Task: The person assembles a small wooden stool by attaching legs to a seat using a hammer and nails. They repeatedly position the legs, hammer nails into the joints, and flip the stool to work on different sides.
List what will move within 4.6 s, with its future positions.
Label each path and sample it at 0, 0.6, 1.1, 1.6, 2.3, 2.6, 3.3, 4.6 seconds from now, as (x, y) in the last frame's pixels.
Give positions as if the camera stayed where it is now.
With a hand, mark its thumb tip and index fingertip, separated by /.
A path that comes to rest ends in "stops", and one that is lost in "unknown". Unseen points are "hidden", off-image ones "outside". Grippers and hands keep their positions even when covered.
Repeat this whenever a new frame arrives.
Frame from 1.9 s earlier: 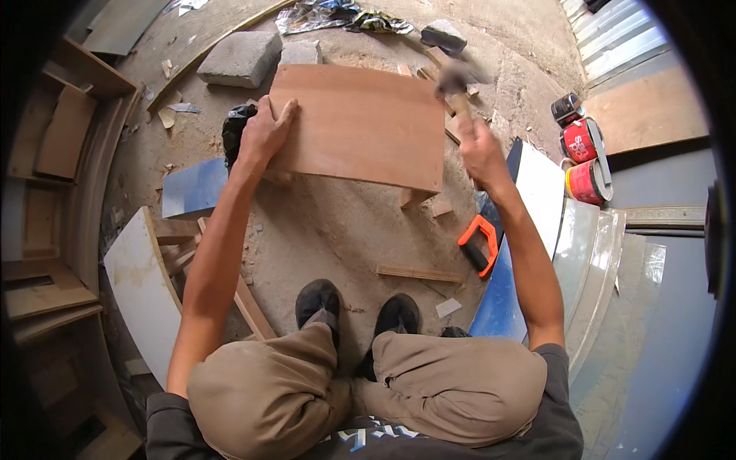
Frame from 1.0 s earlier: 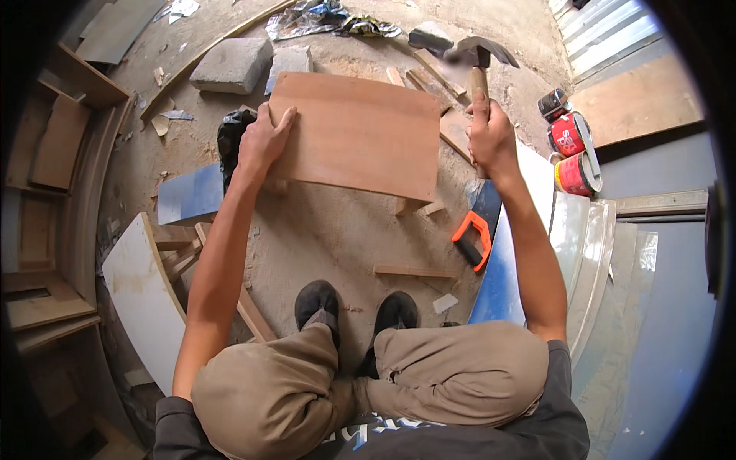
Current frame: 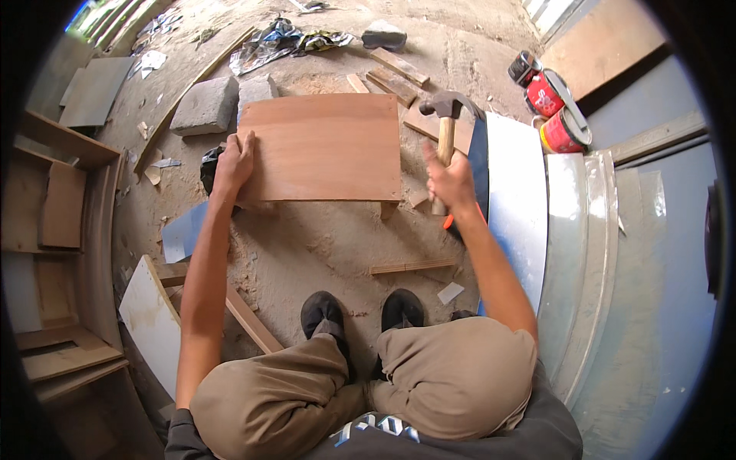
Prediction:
claw hammer with wooden handle: (445, 138) (420, 213) (427, 206) (440, 196) (421, 170) (418, 187) (445, 203) (260, 95)
small wooden stool with brown plywood seat: (321, 147) (314, 137) (325, 95) (318, 83) (308, 101) (307, 132) (317, 157) (325, 160)
left hand: (254, 135)/(238, 136) (311, 187)/(362, 149) (314, 91)/(369, 79) (319, 79)/(372, 71) (328, 119)/(376, 97) (321, 163)/(374, 129) (297, 142)/(276, 113) (272, 137)/(234, 131)
right hand: (426, 145)/(430, 167) (396, 221)/(399, 223) (406, 212)/(404, 215) (415, 205)/(414, 205) (377, 186)/(392, 177) (385, 210)/(398, 198) (426, 214)/(433, 216) (258, 102)/(284, 108)

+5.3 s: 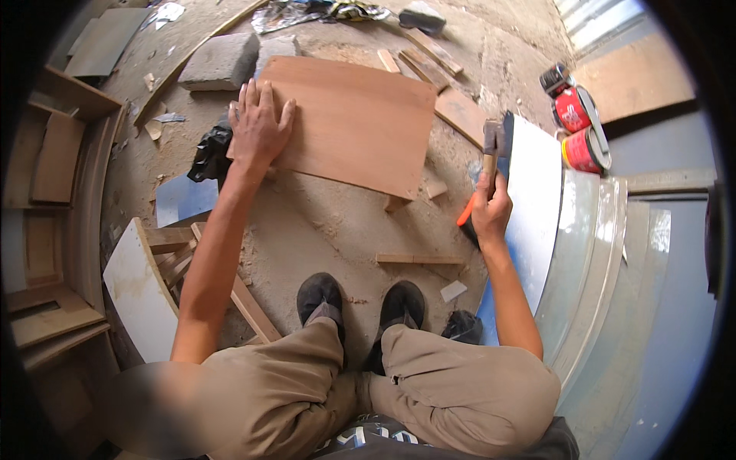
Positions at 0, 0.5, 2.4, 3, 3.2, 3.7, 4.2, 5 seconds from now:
claw hammer with wooden handle: (490, 164) (454, 189) (456, 199) stops
small wooden stool with brown plywood seat: (343, 124) (336, 124) (349, 100) stops
small metal nail: hidden hidden hidden hidden hidden hidden (324, 166) (449, 115)
left hand: (291, 104)/(263, 82) (385, 197)/(393, 143) (217, 151)/(235, 157) (246, 152)/(245, 147) (248, 147)/(245, 144) (233, 146)/(237, 150) (304, 156)/(315, 176) (432, 102)/(427, 101)
right hand: (481, 173)/(483, 175) (448, 199)/(454, 185) (491, 127)/(460, 118) (393, 183)/(392, 184) (389, 193)/(389, 193) (382, 192)/(383, 191) (364, 183)/(365, 172) (456, 115)/(457, 113)

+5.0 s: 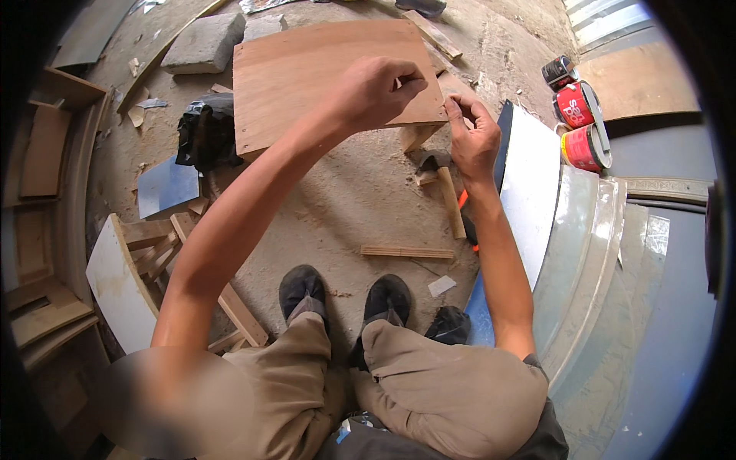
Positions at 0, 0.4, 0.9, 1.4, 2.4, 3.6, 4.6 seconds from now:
small wooden stool with brown plywood seat: (333, 83) (333, 83) (333, 83) (333, 83) (333, 99) (315, 128) (311, 128)
small metal nail: (443, 101) (445, 102) (442, 102) (445, 101) (417, 103) stops
left hand: (425, 86)/(419, 84) (429, 99)/(427, 93) (432, 105)/(428, 97) (444, 109)/(435, 101) (382, 46)/(364, 40) (406, 86)/(402, 78) (413, 107)/(412, 95)
right hand: (451, 102)/(452, 99) (451, 102)/(452, 97) (449, 103)/(450, 98) (449, 101)/(450, 95) (420, 96)/(417, 100) (429, 104)/(429, 97) (427, 106)/(428, 97)

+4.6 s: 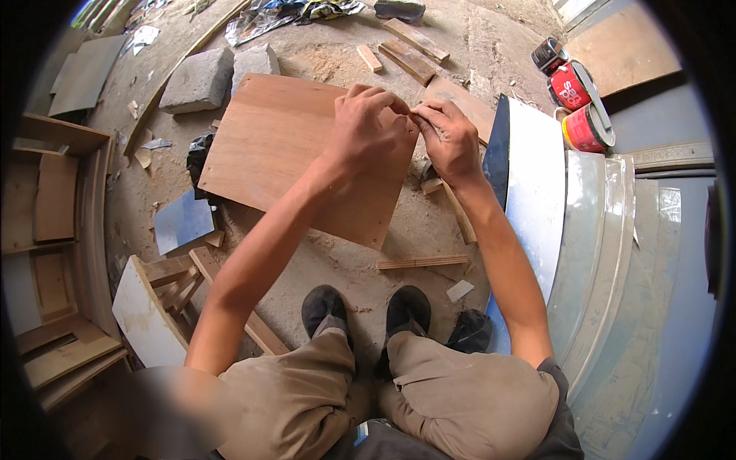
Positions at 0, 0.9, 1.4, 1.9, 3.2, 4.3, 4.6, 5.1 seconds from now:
claw hammer with wooden handle: (454, 201) (454, 201) (459, 171) (470, 137) (480, 133) (444, 140) (518, 118) (533, 110)
left hand: (404, 121)/(401, 109) (406, 120)/(400, 112) (406, 120)/(402, 113) (409, 121)/(404, 112) (413, 124)/(407, 113) (389, 104)/(396, 103) (384, 103)/(380, 99) (387, 100)/(384, 100)
right hand: (417, 118)/(416, 109) (445, 162)/(457, 156) (455, 179)/(457, 186) (469, 157)/(467, 141) (473, 158)/(472, 135) (447, 161)/(452, 147) (498, 152)/(496, 128) (520, 144)/(505, 124)

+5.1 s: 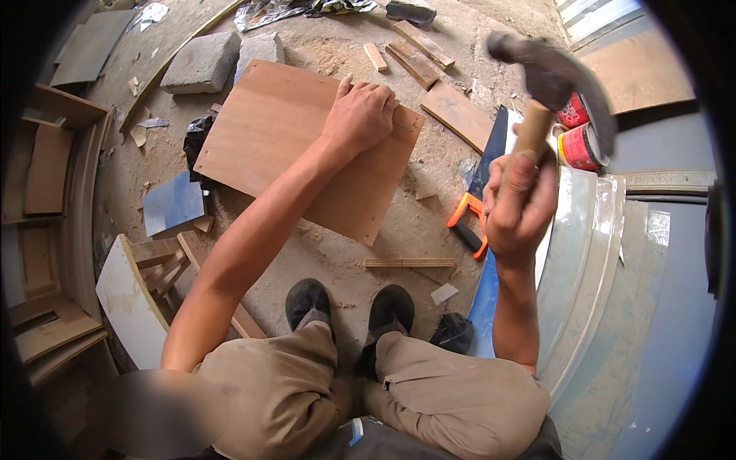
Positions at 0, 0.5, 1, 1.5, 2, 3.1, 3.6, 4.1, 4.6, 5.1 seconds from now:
claw hammer with wooden handle: (537, 124) (490, 120) (462, 122) (468, 155) (451, 192) stops
small wooden stool with brown plywood seat: (307, 147) (307, 147) (307, 147) (307, 147) (307, 147) (386, 107) (356, 76) (350, 59) (343, 45) (345, 92)
left hand: (392, 100)/(389, 100) (388, 97)/(389, 98) (379, 91)/(385, 82) (377, 97)/(378, 84) (235, 134)/(217, 161) (314, 90)/(311, 70) (286, 91)/(286, 107) (269, 57)/(269, 72) (256, 34)/(271, 44) (259, 101)/(271, 106)
right hand: (521, 155)/(508, 135) (486, 148)/(483, 139) (461, 146)/(463, 147) (457, 171)/(461, 175) (441, 103)/(447, 103) (358, 174)/(373, 151) (312, 146)/(321, 141) (356, 173)/(359, 172) (350, 143)/(348, 129) (351, 190)/(350, 184)

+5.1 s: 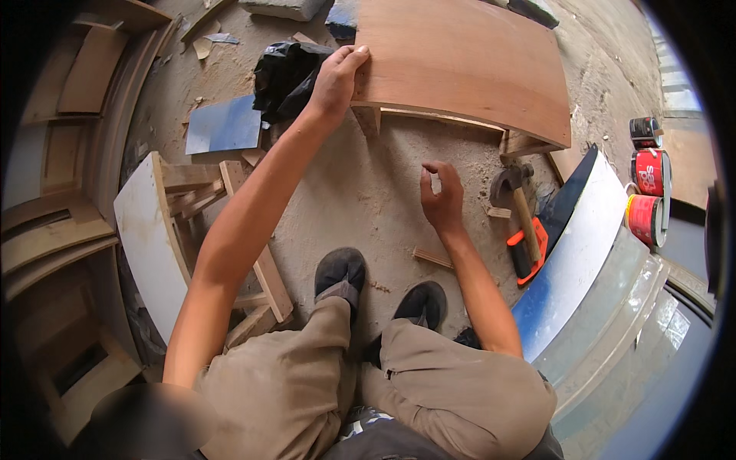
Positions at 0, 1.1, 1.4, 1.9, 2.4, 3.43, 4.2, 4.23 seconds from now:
black plastic bag: (287, 80) (293, 82) (293, 94) (316, 181) (342, 194) (349, 186) stops
left hand: (361, 43)/(372, 53) (312, 97)/(298, 90) (335, 125)/(323, 116) (371, 209)/(369, 201) (326, 174)/(320, 161) (349, 197)/(351, 172) (336, 188)/(336, 172) (336, 188)/(336, 172)
right hand: (428, 171)/(428, 164) (431, 191)/(431, 183) (395, 179)/(400, 169) (371, 168)/(377, 161) (386, 149)/(374, 153) (357, 195)/(350, 174) (347, 182)/(348, 170) (347, 182)/(349, 170)

